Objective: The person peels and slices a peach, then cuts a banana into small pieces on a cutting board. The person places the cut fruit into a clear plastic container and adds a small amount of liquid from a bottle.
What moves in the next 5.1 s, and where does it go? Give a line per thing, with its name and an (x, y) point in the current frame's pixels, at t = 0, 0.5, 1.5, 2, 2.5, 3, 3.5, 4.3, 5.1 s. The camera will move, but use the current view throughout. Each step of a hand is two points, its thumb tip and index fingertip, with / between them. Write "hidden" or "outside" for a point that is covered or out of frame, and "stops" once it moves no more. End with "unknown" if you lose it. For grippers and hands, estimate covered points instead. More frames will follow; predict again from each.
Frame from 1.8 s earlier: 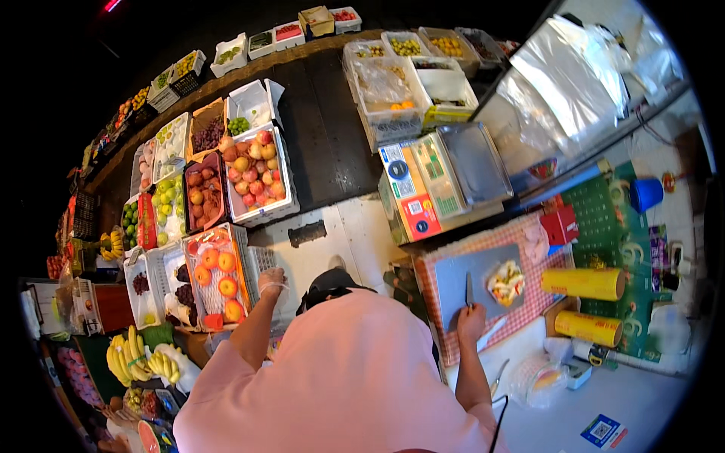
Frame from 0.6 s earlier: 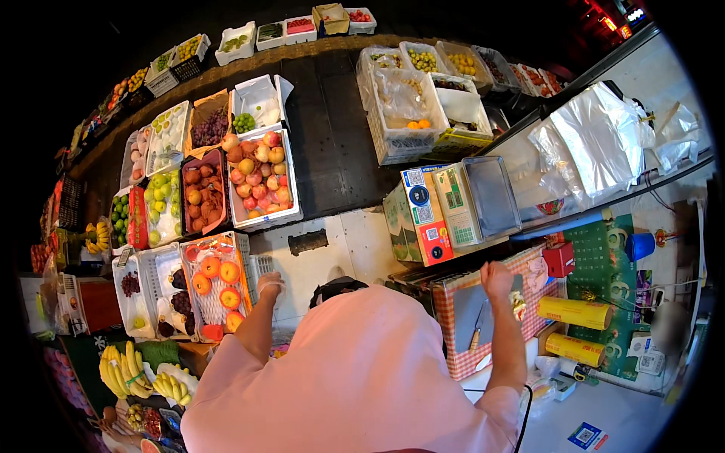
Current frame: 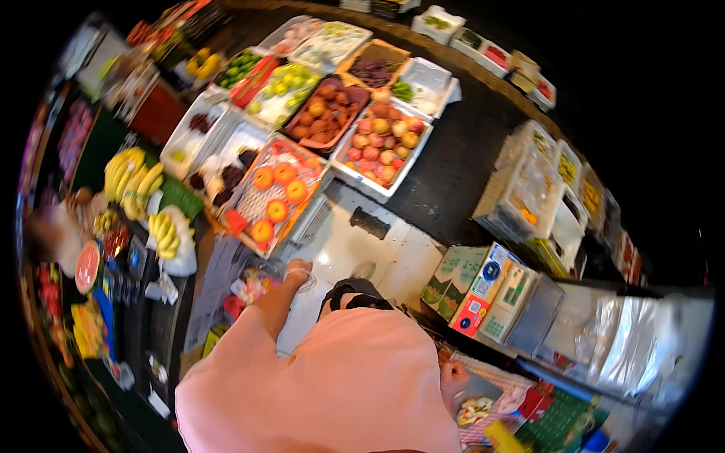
left hand: (315, 264)/(309, 267) (290, 277)/(286, 285) (263, 356)/(268, 360) (289, 373)/(297, 372) (320, 386)/(327, 383) (316, 381)/(325, 377) (327, 383)/(338, 379) (329, 402)/(338, 397) (352, 405)/(354, 402)
right hand: (450, 362)/(450, 373) (419, 304)/(429, 318) (271, 331)/(289, 332) (240, 365)/(246, 355) (242, 360)/(243, 347) (239, 358)/(239, 344) (246, 359)/(248, 345) (241, 404)/(240, 394) (268, 447)/(263, 439)

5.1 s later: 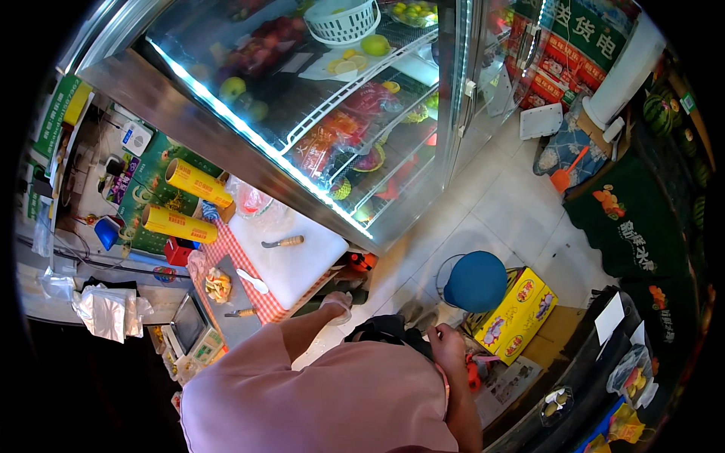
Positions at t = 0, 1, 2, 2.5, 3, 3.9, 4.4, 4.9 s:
left hand: (347, 303)/(346, 302) (352, 298)/(347, 302) (343, 311)/(340, 313) (335, 317)/(333, 316) (352, 274)/(350, 271) (431, 291)/(429, 288) (428, 296)/(426, 296) (396, 310)/(401, 302)
right hand: (430, 327)/(437, 334) (433, 331)/(440, 336) (432, 325)/(438, 329) (426, 332)/(433, 335) (466, 353)/(463, 355) outside outside outside

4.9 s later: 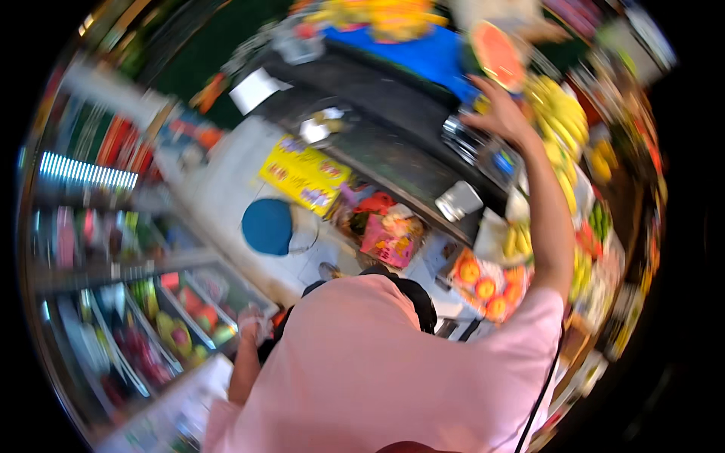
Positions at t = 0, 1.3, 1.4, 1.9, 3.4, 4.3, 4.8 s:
left hand: (265, 319)/(260, 314) (403, 395)/(404, 391) (415, 381)/(418, 380) (404, 375)/(407, 373) (392, 394)/(391, 390) (390, 387)/(389, 382) (387, 389)/(387, 383)
right hand: (466, 117)/(471, 74) (234, 432)/(236, 431) (209, 440)/(208, 436) (218, 437)/(213, 435) outside outside outside

